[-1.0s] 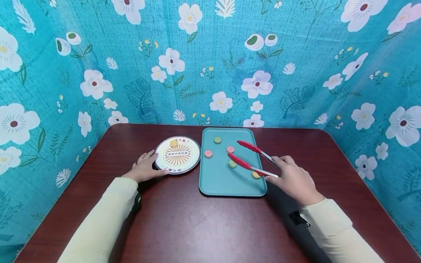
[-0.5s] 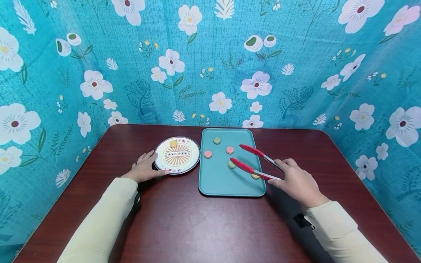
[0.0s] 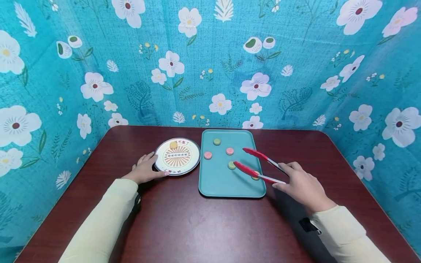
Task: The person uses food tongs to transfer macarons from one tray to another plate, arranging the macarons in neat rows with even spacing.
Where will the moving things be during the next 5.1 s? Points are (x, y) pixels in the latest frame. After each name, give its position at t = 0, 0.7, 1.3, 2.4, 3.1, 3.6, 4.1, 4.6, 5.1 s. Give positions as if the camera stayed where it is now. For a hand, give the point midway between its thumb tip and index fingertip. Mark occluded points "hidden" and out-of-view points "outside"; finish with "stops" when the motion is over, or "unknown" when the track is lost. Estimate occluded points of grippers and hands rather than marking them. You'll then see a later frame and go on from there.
red-tipped metal food tongs: (262, 167) (267, 171) (272, 174) (279, 179) stops
right hand: (281, 177) (285, 181) (290, 185) (299, 190) (300, 191) (301, 192) (301, 193) (300, 191) (298, 190)

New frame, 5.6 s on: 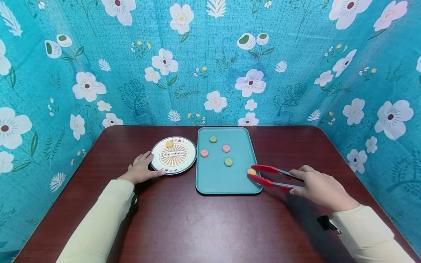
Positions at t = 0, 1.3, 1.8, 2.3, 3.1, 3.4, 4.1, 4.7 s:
red-tipped metal food tongs: (277, 178) (271, 176) (266, 171) (261, 163) (255, 156) (251, 153) (246, 150) (239, 146)
yellow macaron: (252, 172) (245, 169) (241, 164) (236, 156) (230, 150) (227, 147) (222, 144) (216, 140)
right hand: (295, 186) (288, 183) (284, 177) (279, 170) (272, 163) (269, 160) (262, 155) (257, 151)

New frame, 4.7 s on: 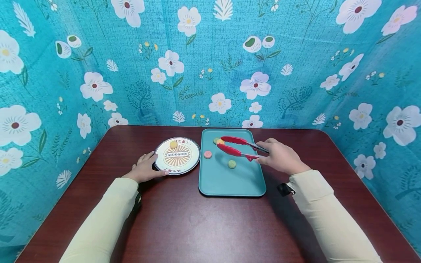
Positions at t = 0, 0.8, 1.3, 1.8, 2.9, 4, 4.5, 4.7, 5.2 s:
red-tipped metal food tongs: (243, 148) (235, 146) (230, 146) (225, 146) (217, 144) (211, 145) (207, 146) (206, 146) (204, 147)
yellow macaron: (220, 142) (212, 140) (208, 140) (204, 141) (197, 139) (191, 140) (189, 142) stops
right hand: (261, 153) (252, 151) (246, 151) (240, 151) (232, 149) (224, 149) (220, 149) (219, 150) (216, 150)

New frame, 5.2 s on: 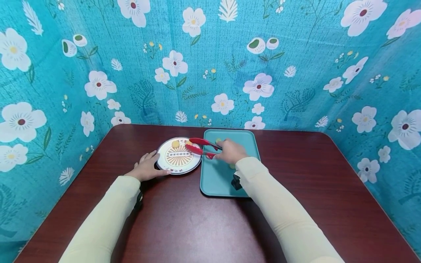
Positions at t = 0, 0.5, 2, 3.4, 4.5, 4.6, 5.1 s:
red-tipped metal food tongs: (206, 148) (204, 148) (203, 147) (204, 147) (210, 147) (211, 147) (218, 149)
right hand: (218, 150) (216, 151) (214, 152) (217, 152) (224, 151) (226, 151) (233, 154)

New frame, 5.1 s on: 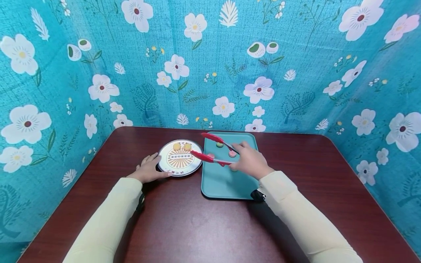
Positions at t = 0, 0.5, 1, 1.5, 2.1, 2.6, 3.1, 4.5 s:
red-tipped metal food tongs: (219, 151) (224, 154) (229, 157) (231, 159) stops
right hand: (234, 156) (240, 159) (244, 162) (246, 164) stops

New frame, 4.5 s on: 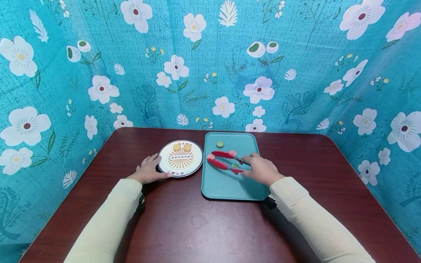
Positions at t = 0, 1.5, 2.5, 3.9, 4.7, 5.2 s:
red-tipped metal food tongs: (232, 163) (231, 163) (232, 161) (226, 157) (222, 154) (220, 153)
pink macaron: (211, 157) (211, 157) (210, 154) (204, 149) (201, 146) (199, 145)
right hand: (246, 167) (246, 168) (246, 167) (239, 162) (236, 160) (235, 159)

